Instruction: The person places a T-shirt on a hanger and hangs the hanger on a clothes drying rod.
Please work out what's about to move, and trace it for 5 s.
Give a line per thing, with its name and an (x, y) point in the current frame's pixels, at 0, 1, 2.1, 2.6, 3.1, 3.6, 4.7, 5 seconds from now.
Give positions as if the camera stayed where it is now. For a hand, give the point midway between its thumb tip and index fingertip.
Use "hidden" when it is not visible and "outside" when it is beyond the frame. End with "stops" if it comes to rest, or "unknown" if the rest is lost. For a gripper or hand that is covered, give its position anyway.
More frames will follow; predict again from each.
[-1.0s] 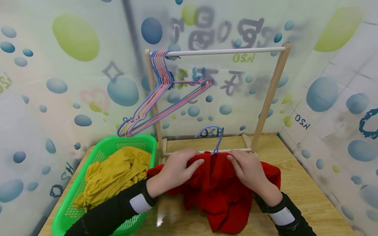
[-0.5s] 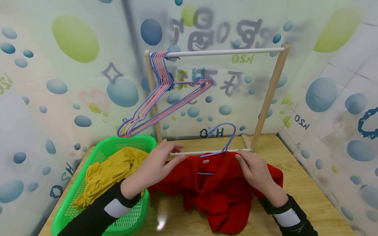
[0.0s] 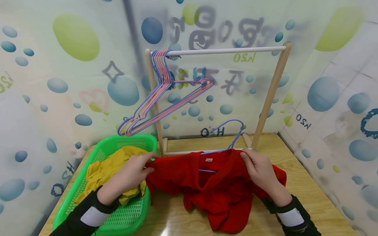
blue wire hanger: (228, 150) (238, 148) (215, 149) (209, 146) (206, 144) (205, 143) (210, 149) (211, 146)
left hand: (162, 163) (166, 159) (179, 159) (174, 158) (172, 156) (171, 156) (173, 158) (174, 157)
right hand: (246, 157) (256, 155) (245, 156) (259, 159) (270, 162) (280, 161) (279, 168) (276, 155)

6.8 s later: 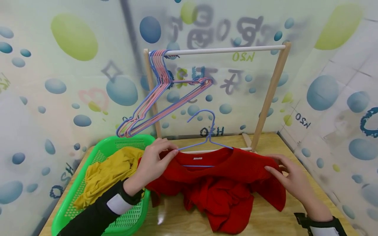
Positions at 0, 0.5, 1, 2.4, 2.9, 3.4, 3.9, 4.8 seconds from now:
red T-shirt: (217, 185) (217, 186) (218, 188) (242, 169) (248, 156) (249, 139) (250, 134) (250, 138)
blue wire hanger: (209, 144) (206, 145) (212, 149) (257, 121) (272, 104) (277, 86) (274, 75) (268, 78)
left hand: (183, 151) (181, 152) (186, 154) (195, 183) (195, 175) (190, 174) (188, 174) (185, 175)
right hand: (271, 163) (281, 170) (258, 169) (296, 159) (301, 145) (301, 126) (301, 111) (300, 107)

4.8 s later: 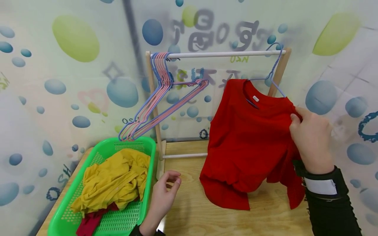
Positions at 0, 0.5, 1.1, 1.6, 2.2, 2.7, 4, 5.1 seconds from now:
red T-shirt: (252, 141) (251, 145) (261, 144) stops
blue wire hanger: hidden hidden hidden hidden hidden (170, 95) (183, 101) (203, 100)
left hand: (185, 178) (182, 178) (170, 176) (163, 176) (161, 175) stops
right hand: (300, 111) (297, 116) (281, 107) (223, 115) (179, 116) (155, 114) (171, 105) (196, 107)

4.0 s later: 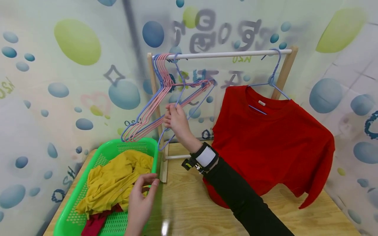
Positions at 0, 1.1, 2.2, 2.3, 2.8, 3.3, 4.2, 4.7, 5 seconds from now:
blue wire hanger: (185, 102) (205, 100) (217, 153) (218, 154) (220, 159) (226, 153) (231, 155) stops
yellow T-shirt: (116, 180) (116, 180) (116, 180) (116, 180) (116, 180) (116, 180) (123, 178) stops
left hand: (163, 177) (162, 178) (161, 177) (161, 177) (153, 180) (128, 177) (121, 181) (116, 187) (116, 181)
right hand: (173, 106) (198, 107) (221, 165) (222, 167) (231, 173) (240, 172) (253, 165) stops

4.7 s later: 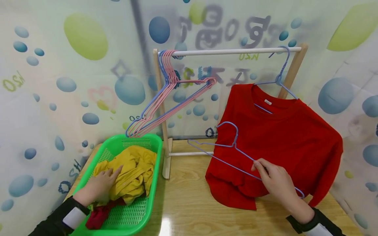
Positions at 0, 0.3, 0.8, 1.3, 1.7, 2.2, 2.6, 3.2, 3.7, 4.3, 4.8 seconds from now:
blue wire hanger: (236, 155) (235, 155) (237, 154) (237, 155) (238, 155) (238, 155) (242, 154) (249, 151) (255, 150) (273, 151) (264, 152)
yellow T-shirt: (128, 174) (127, 174) (124, 174) (121, 174) (122, 179) (125, 179) (127, 174) (167, 155) (194, 138) (223, 138) (215, 166)
left hand: (120, 182) (120, 176) (116, 165) (112, 158) (121, 159) (125, 160) (133, 142) (172, 108) (187, 85) (215, 79) (210, 117)
right hand: (257, 166) (257, 166) (258, 166) (259, 166) (259, 167) (260, 167) (264, 166) (271, 165) (275, 164) (284, 166) (283, 169)

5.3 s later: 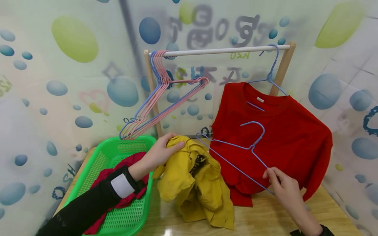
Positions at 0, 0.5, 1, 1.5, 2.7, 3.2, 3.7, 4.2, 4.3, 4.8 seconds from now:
blue wire hanger: (249, 157) (248, 157) (249, 157) (255, 157) (253, 167) (252, 168) (250, 167) (248, 167) (246, 167) (243, 167)
yellow T-shirt: (195, 182) (194, 187) (194, 188) (191, 185) (185, 184) (185, 185) (184, 185) (184, 186) (184, 186) (186, 188)
left hand: (188, 142) (184, 153) (178, 150) (171, 145) (169, 144) (172, 147) (171, 144) (174, 145) (175, 146) (177, 150)
right hand: (270, 173) (269, 174) (272, 174) (279, 174) (278, 179) (276, 180) (273, 179) (271, 179) (270, 179) (266, 178)

